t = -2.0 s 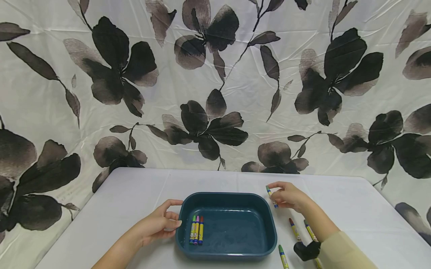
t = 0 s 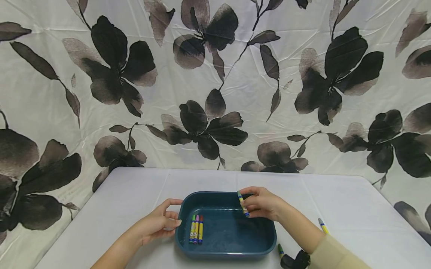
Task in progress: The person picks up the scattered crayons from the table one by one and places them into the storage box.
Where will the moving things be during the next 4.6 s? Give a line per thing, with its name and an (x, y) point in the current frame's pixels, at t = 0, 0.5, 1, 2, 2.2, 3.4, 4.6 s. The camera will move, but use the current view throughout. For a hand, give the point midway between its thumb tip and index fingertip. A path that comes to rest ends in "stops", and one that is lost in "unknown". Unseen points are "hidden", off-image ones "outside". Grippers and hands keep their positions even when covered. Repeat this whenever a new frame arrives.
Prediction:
dark green crayon with yellow wrapper: (243, 205) (232, 214) (222, 224) (212, 227) (210, 228) (204, 229) (204, 229)
right hand: (233, 198) (223, 208) (213, 217) (203, 220) (204, 220) (231, 197) (256, 193)

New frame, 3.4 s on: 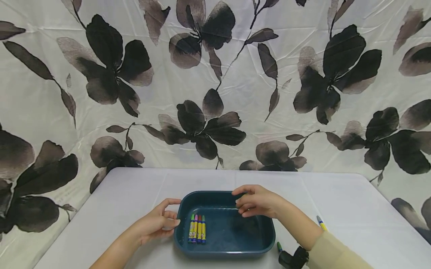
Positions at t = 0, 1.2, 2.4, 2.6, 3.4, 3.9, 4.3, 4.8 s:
blue-gray crayon with yellow wrapper: (323, 226) (323, 226) (323, 226) (323, 226) (323, 226) (323, 226) (323, 235) (323, 234)
right hand: (229, 198) (254, 195) (291, 194) (297, 196) (308, 210) (314, 219) (312, 224) (309, 224)

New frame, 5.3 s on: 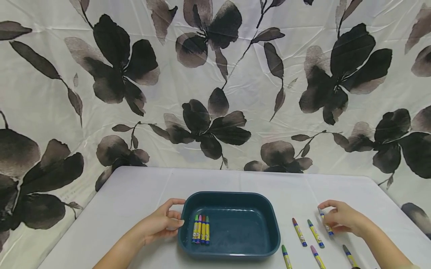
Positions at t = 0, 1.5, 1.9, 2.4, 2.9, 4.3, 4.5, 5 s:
blue-gray crayon with yellow wrapper: (326, 222) (289, 199) (275, 200) (260, 204) (244, 212) (221, 226) (219, 226) (215, 229)
right hand: (313, 213) (277, 189) (263, 190) (249, 195) (234, 202) (211, 217) stops

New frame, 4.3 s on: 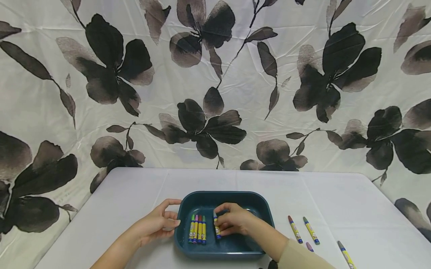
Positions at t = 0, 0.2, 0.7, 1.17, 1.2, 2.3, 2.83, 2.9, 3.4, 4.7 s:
right hand: (208, 216) (207, 217) (205, 217) (211, 210) (212, 209) (238, 193) (251, 191) (253, 190) (264, 191) (299, 212)

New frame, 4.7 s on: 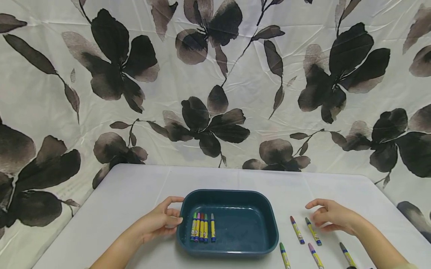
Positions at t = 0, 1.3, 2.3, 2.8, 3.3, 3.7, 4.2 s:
gray-green crayon with yellow wrapper: (313, 231) (313, 231) (308, 221) (302, 213) (295, 209) (285, 203) (267, 199)
right hand: (302, 213) (300, 224) (296, 215) (292, 207) (284, 203) (274, 196) (257, 193)

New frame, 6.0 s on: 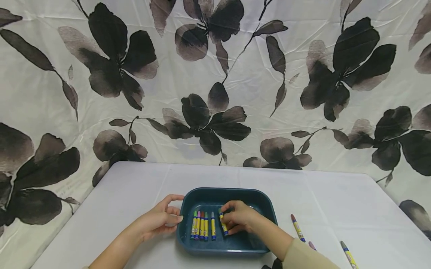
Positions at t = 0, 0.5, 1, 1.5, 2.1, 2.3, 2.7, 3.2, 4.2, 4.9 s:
brown crayon with yellow wrapper: (298, 228) (298, 228) (298, 228) (298, 228) (298, 228) (298, 228) (298, 228) (298, 228) (297, 229) (292, 220)
right hand: (214, 215) (218, 210) (247, 188) (279, 184) (305, 195) (306, 201) (296, 209) (290, 215) (283, 221) (280, 212)

